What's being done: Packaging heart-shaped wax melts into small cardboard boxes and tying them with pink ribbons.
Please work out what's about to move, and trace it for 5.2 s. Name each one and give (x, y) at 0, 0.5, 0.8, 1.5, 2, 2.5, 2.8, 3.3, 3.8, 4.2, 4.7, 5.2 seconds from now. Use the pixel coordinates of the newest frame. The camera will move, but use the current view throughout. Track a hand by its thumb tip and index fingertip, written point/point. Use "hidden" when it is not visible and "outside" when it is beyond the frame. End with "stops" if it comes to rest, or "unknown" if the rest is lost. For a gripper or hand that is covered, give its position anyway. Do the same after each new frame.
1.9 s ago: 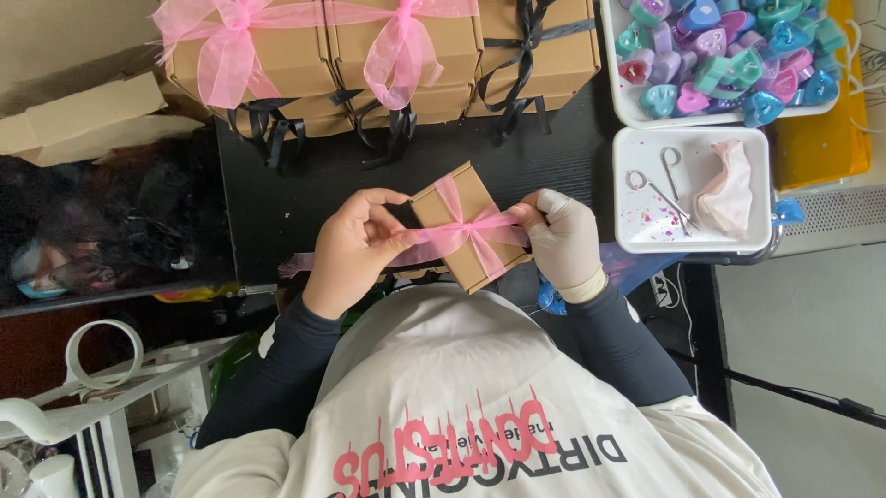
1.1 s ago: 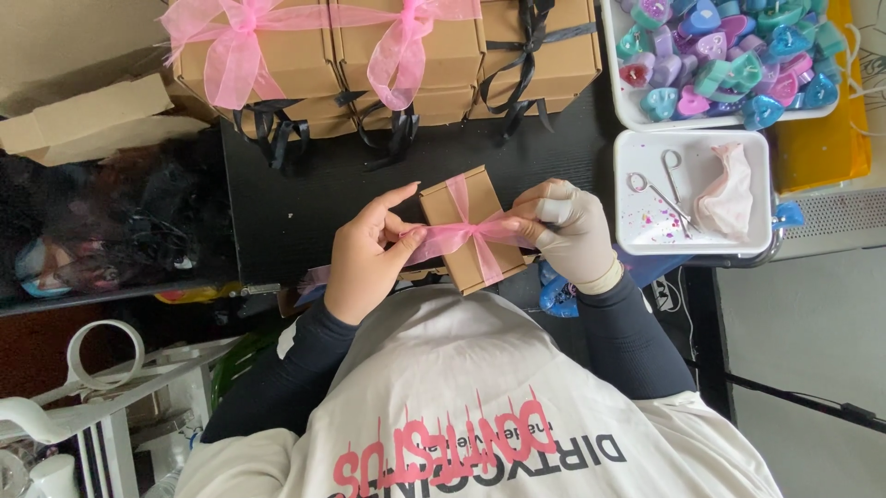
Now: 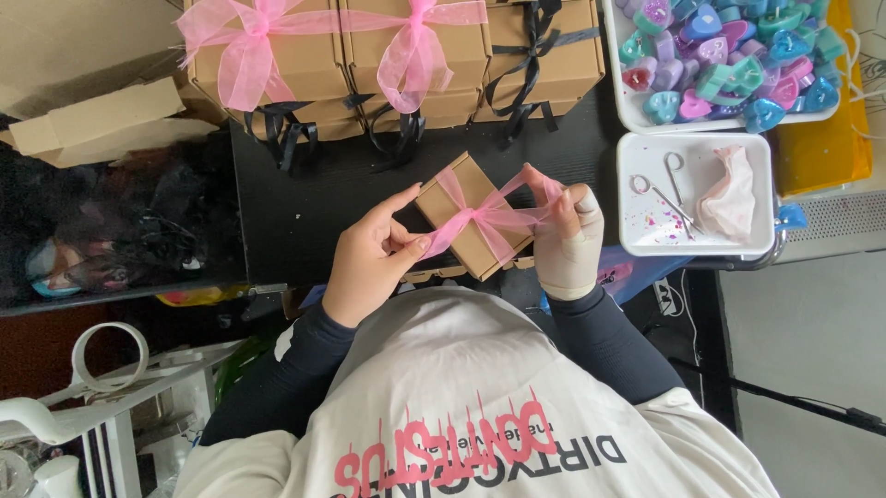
cardboard box with pink ribbon: (475, 217) (471, 218) (475, 202) (567, 83) (547, 16) (568, 12) (554, 2) (530, 40) stops
open cardboard box: hidden hidden hidden hidden hidden hidden hidden hidden hidden (447, 256) (488, 278) (474, 233)
left hand: (427, 242)/(416, 188) (439, 253)/(437, 244) (437, 263)/(443, 250) (352, 240)/(355, 233) (330, 234)/(319, 213) (275, 108)/(180, 54) (286, 121)/(176, 81) (393, 264)/(384, 262) (444, 247)/(421, 237) (406, 237)/(413, 235) (424, 310)/(416, 273) (433, 255)/(449, 215)
right hand: (564, 198)/(558, 208) (535, 200)/(569, 174) (475, 261)/(482, 179) (563, 151)/(591, 35) (552, 60)/outside (563, 59)/outside (556, 66)/(681, 0) (501, 289)/(484, 287) (493, 293)/(482, 288) (482, 297)/(480, 246) (551, 277)/(550, 268) (521, 214)/(535, 176)

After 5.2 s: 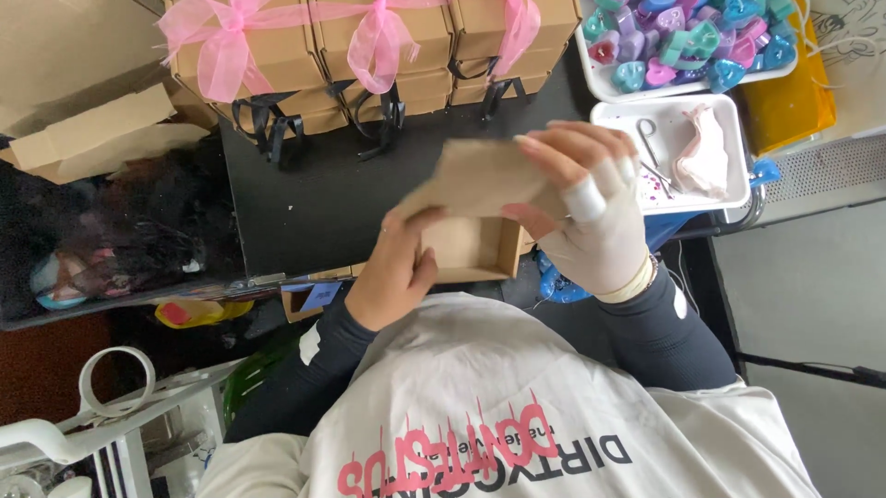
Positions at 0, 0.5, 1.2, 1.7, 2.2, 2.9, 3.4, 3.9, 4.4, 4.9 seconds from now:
open cardboard box: (468, 228) (465, 171) (468, 150) stops
clump of shredded paper: hidden hidden hidden hidden hidden (545, 255) (544, 256) (567, 248) stops
blue plastic bag: (561, 281) (561, 281) (656, 228) (666, 229) (650, 232) (673, 221) (664, 225) (652, 223) (638, 221) (626, 220)
left hand: (429, 253)/(441, 211) (434, 193)/(425, 181) (519, 281)/(528, 279) (548, 266)/(539, 270) (529, 284)/(541, 247) (547, 279)/(540, 249) (538, 277)/(532, 249) (536, 271)/(536, 258) (539, 272)/(531, 266) (540, 273)/(530, 271)
right hand: (508, 200)/(517, 159) (565, 283)/(572, 279) (545, 291)/(543, 270) (535, 296)/(532, 281) (528, 284)/(528, 264) (553, 260)/(547, 251) (542, 264)/(548, 245) (587, 250)/(589, 230) (571, 256)/(566, 239) (571, 247)/(568, 235)

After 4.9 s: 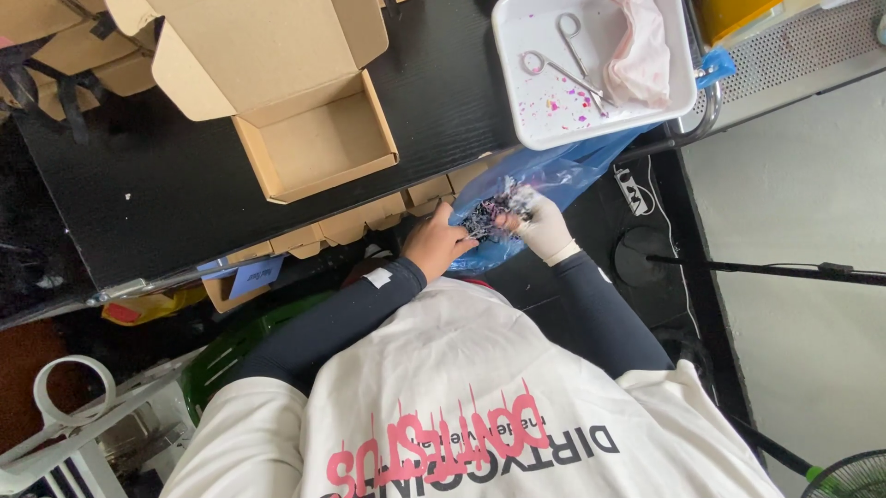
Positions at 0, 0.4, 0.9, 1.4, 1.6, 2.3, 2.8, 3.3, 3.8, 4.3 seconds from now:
clump of shredded paper: (507, 212) (532, 210) (539, 233) (476, 266) (435, 266) hidden hidden hidden (294, 137) (276, 119)
blue plastic bag: (529, 187) (526, 192) (525, 189) (525, 189) (511, 172) stops
left hand: (475, 245)/(465, 243) (473, 245)/(464, 243) (465, 249)/(476, 219) (449, 237)/(470, 240) (403, 226)/(449, 248) (258, 165)/(323, 131) (223, 111)/(313, 67) (286, 173)/(308, 86) (328, 172)/(323, 82) (317, 207)/(285, 173)
right hand: (505, 211)/(503, 195) (523, 214)/(522, 212) (552, 212)/(544, 224) (500, 262)/(477, 260) (418, 288)/(418, 256) (263, 252)/(193, 186) (259, 211)/(191, 144) (283, 212)/(216, 109) (364, 189)/(378, 145) (326, 195)/(314, 132)

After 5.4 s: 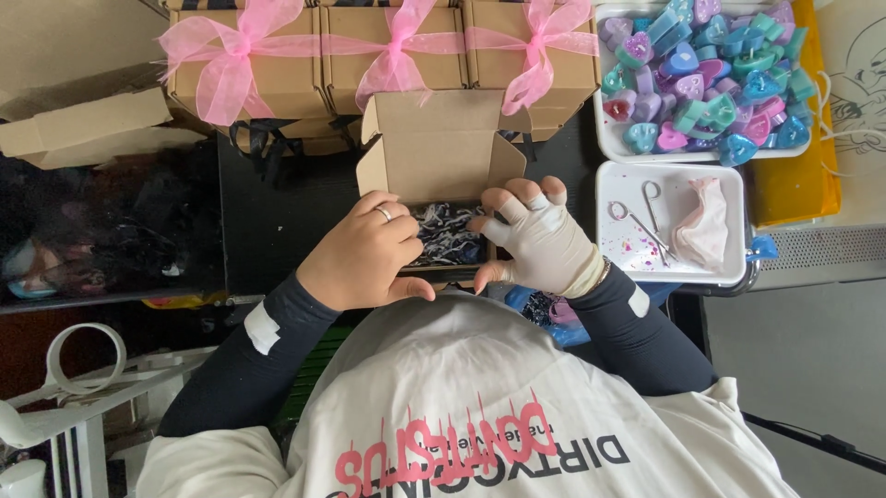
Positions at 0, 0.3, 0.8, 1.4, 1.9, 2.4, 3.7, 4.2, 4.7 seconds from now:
open cardboard box: (439, 208) (439, 208) (439, 208) (439, 208) (447, 203) (448, 207) (401, 202) (380, 205) (372, 199)
clump of shredded paper: (446, 235) (446, 232) (448, 235) (448, 233) (389, 227) stops
small white tray: (671, 223) (671, 223) (671, 223) (671, 223) (671, 223) (671, 223) (651, 229) (546, 219) (534, 217)
pale pink cloth: (702, 227) (702, 227) (702, 227) (702, 227) (702, 227) (702, 227) (702, 227) (702, 227) (568, 204)
left hand: (439, 301)/(408, 253) (451, 302)/(417, 254) (459, 294)/(432, 240) (445, 287)/(416, 248) (416, 274)/(403, 240) (429, 272)/(425, 259) (377, 267)/(372, 254) (359, 269)/(348, 242) (478, 285)/(472, 265)
right hand: (474, 290)/(478, 227) (464, 301)/(465, 246) (458, 293)/(465, 232) (464, 281)/(477, 230) (451, 283)/(464, 255) (479, 273)/(481, 253) (541, 257)/(567, 241) (456, 280)/(466, 228) (553, 243)/(570, 200)

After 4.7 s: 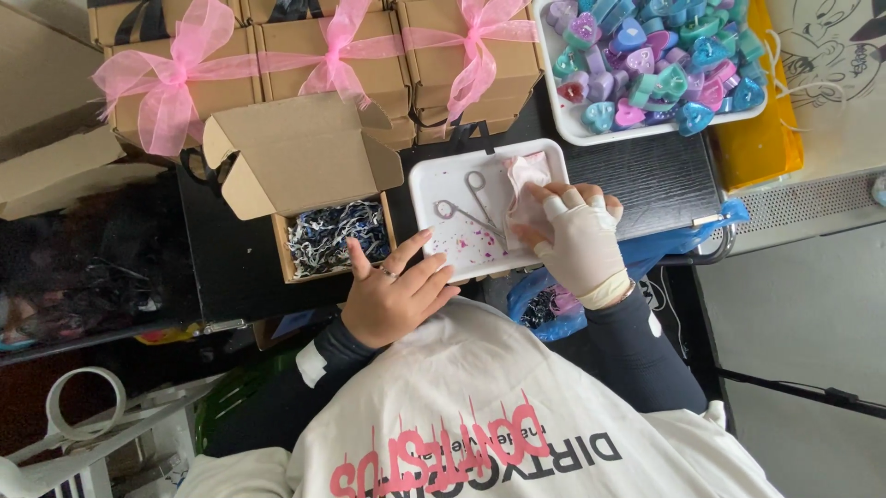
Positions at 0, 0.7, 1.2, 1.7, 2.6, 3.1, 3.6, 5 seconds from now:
small white tray: (491, 210) (478, 209) (470, 207) stops
small metal scissors: (472, 210) (472, 210) (472, 210) (472, 210) (472, 210) (472, 210) (472, 210) (449, 218)
pale pink cloth: (527, 194) (511, 203) (517, 196) (476, 206) (488, 241) (578, 189) hidden hidden
purple and red heart wax melt: (572, 90) (572, 90) (572, 90) (572, 90) (572, 90) (572, 90) (578, 100) (426, 260)
left hand: (452, 285)/(444, 266) (437, 281)/(434, 266) (445, 265)/(446, 240) (474, 223)/(457, 181) (452, 254)/(467, 228) (450, 251)/(444, 244) (443, 277)/(443, 269) (425, 269)/(438, 241)
right hand: (523, 234)/(533, 189) (511, 195)/(523, 182) (542, 192)/(556, 171) (508, 196)/(535, 169) (480, 265)/(480, 245) (574, 157)/(582, 134) (591, 96)/(591, 85) (470, 184)/(466, 175)

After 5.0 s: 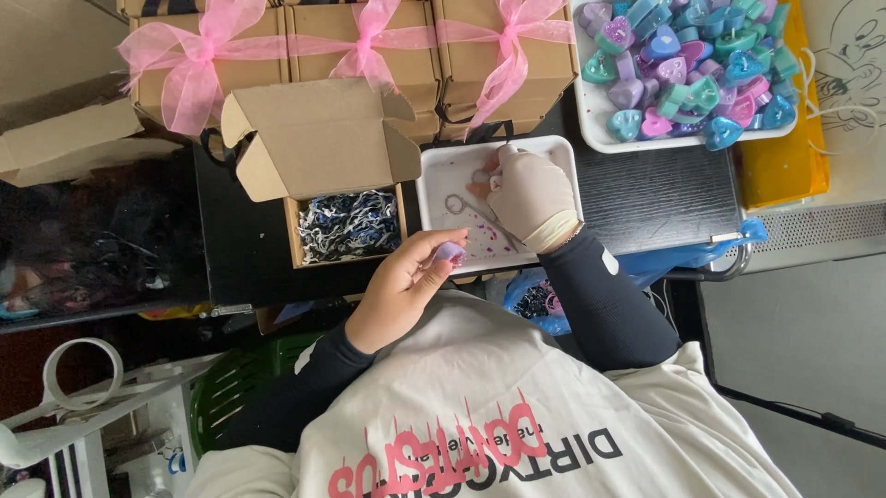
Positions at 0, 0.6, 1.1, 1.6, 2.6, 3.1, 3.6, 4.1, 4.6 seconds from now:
small metal scissors: (478, 213) (526, 204) (529, 231) (560, 250) (558, 214) (554, 175) stops
pale pink cloth: hidden (600, 183) (596, 223) (593, 232) (589, 247) (522, 219) (516, 246) (527, 258) (539, 239)
purple and red heart wax melt: (450, 255) (454, 234) (483, 233) (528, 243) (453, 246) (478, 253) (481, 254) (486, 254) (466, 246)
left hand: (448, 263)/(462, 235) (456, 244)/(470, 219) (474, 235)/(492, 211) (518, 244)/(545, 230) (437, 243)/(463, 232) (455, 245)/(485, 232) (455, 243)/(464, 213) (479, 274)/(480, 223) (456, 262)/(456, 218)
right hand: (497, 179)/(493, 170) (549, 187)/(572, 172) (550, 217)/(576, 206) (544, 230)/(524, 203) (560, 251)/(562, 239) (513, 233)/(524, 212) (495, 262)/(518, 230) (505, 261)/(531, 245) (540, 233)/(509, 222)

